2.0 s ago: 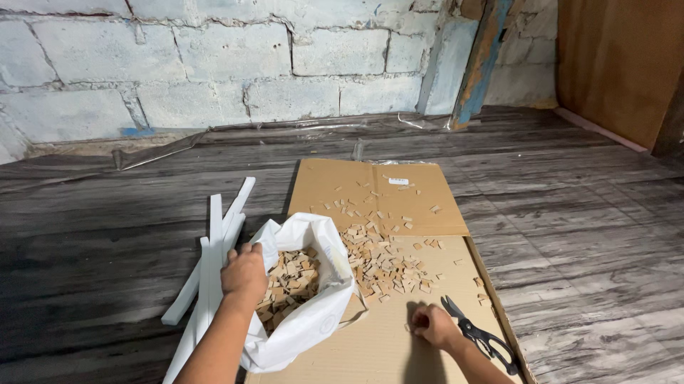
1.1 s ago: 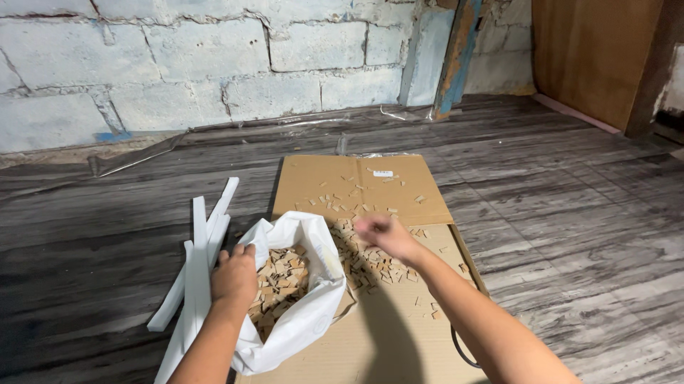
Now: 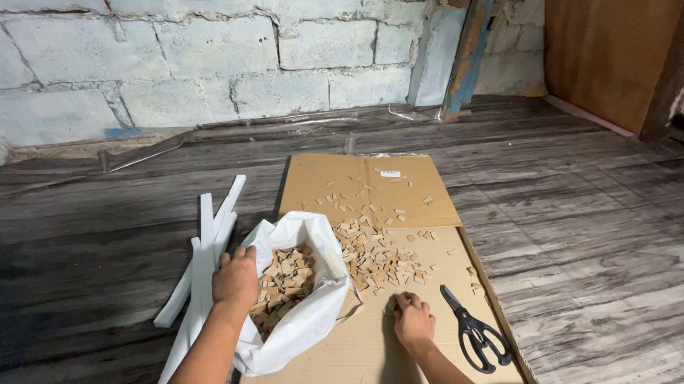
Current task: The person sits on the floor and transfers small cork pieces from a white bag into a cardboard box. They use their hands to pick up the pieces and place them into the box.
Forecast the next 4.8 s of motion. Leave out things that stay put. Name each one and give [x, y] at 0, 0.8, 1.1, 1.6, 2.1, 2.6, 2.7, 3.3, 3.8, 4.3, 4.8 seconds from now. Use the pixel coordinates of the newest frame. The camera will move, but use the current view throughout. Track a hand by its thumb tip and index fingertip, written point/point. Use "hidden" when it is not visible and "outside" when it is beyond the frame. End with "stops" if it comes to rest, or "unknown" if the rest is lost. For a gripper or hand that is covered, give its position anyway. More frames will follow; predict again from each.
right hand: [401, 315]/[400, 296] [370, 273]/[366, 269] [391, 319]/[390, 312] [332, 233]/[327, 221] [390, 322]/[385, 317] [380, 280]/[383, 290] [361, 251]/[362, 254] [385, 303]/[380, 298] [392, 302]/[381, 289] [363, 236]/[362, 237] [398, 266]/[401, 269]

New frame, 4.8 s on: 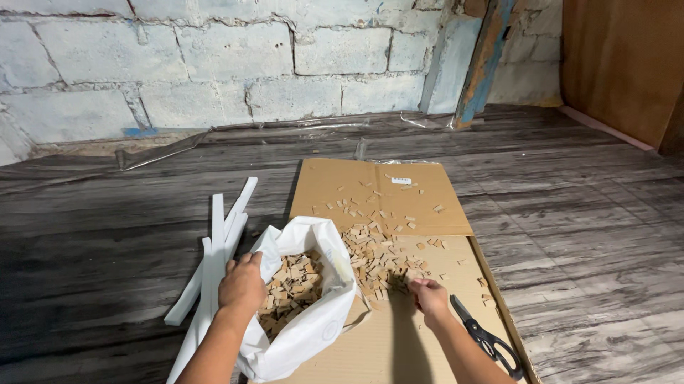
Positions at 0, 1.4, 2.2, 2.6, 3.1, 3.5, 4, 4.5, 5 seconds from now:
right hand: [407, 273]/[410, 277] [380, 256]/[384, 258] [354, 267]/[347, 260] [417, 311]/[424, 307] [366, 254]/[365, 254] [473, 298]/[478, 288] [488, 313]/[481, 301] [444, 283]/[454, 282] [378, 281]/[379, 267]

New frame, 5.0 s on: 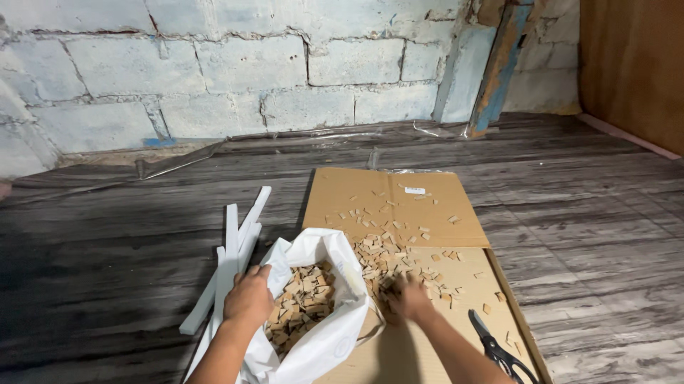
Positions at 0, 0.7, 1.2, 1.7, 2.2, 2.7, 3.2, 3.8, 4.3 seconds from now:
right hand: [392, 293]/[393, 279] [359, 245]/[357, 242] [417, 325]/[411, 317] [369, 255]/[365, 250] [410, 329]/[403, 323] [398, 270]/[397, 274] [409, 321]/[421, 319] [367, 259]/[366, 258] [394, 324]/[391, 316]

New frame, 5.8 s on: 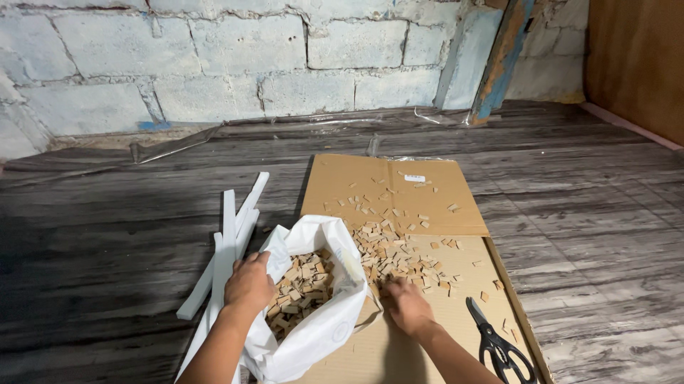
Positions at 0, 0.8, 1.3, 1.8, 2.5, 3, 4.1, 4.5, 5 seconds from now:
left hand: [268, 279]/[265, 253] [268, 276]/[267, 250] [268, 279]/[265, 252] [268, 279]/[266, 252] [236, 286]/[248, 254] [248, 285]/[258, 254] [249, 286]/[257, 255] stops
right hand: [394, 310]/[382, 286] [369, 242]/[365, 241] [416, 297]/[418, 273] [413, 289]/[414, 290] [386, 308]/[381, 291] [383, 315]/[373, 290] [384, 257]/[385, 259] [412, 313]/[418, 310] [389, 261]/[393, 264]

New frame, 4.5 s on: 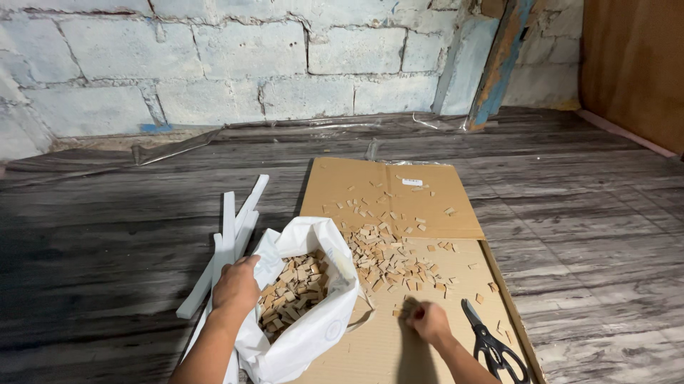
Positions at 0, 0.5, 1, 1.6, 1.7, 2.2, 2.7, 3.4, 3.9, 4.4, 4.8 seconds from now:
white plastic bag of cardboard pieces: [298, 298] [295, 298] [296, 299] [298, 300] [299, 299] [296, 299] [282, 291] [299, 297] [296, 300] [300, 299] [303, 297]
long white foam strip: [239, 222] [239, 222] [239, 222] [239, 222] [239, 222] [239, 222] [223, 235] stops
white foam strip: [229, 250] [229, 250] [229, 250] [229, 250] [229, 250] [229, 250] [196, 249] [198, 258] stops
short white foam strip: [217, 268] [217, 268] [217, 268] [217, 268] [217, 268] [217, 268] [187, 269] [197, 286] stops
left hand: [248, 285]/[256, 256] [244, 288]/[252, 258] [250, 286]/[253, 258] [251, 285]/[254, 258] [253, 286]/[256, 257] [246, 288]/[253, 256] [216, 280]/[232, 249] [247, 275]/[259, 248] [243, 281]/[254, 251] [253, 272]/[262, 247] [258, 272]/[266, 246]
right hand: [409, 315]/[414, 313] [386, 264]/[390, 266] [417, 325]/[408, 318] [386, 266]/[393, 267] [395, 313]/[398, 299] [359, 240]/[359, 236] [362, 310]/[367, 274] [398, 268]/[398, 271] [378, 253]/[379, 255] [399, 318]/[398, 311] [366, 239]/[363, 233]

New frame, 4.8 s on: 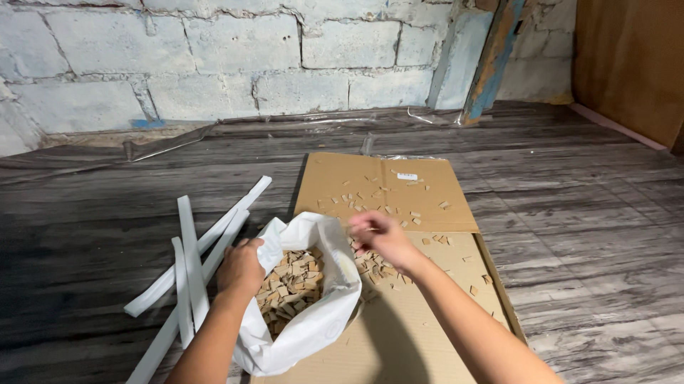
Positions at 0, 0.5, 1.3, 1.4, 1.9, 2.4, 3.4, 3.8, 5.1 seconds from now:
white plastic bag of cardboard pieces: [298, 291] [294, 290] [294, 293] [296, 292] [288, 291] [270, 297] [275, 291] [284, 292] [292, 299]
left hand: [254, 267]/[261, 241] [240, 263]/[251, 238] [248, 266]/[259, 242] [244, 267]/[257, 242] [227, 270]/[242, 244] [198, 283]/[214, 256] [205, 277]/[223, 253] [219, 279]/[231, 254] [235, 268]/[248, 250]
right hand: [361, 233]/[358, 227] [368, 304]/[361, 285] [326, 225]/[321, 222] [341, 220]/[341, 224] [382, 336]/[382, 325] [351, 335]/[342, 326] [316, 287]/[312, 269] [387, 288]/[383, 275] [417, 308]/[411, 303]

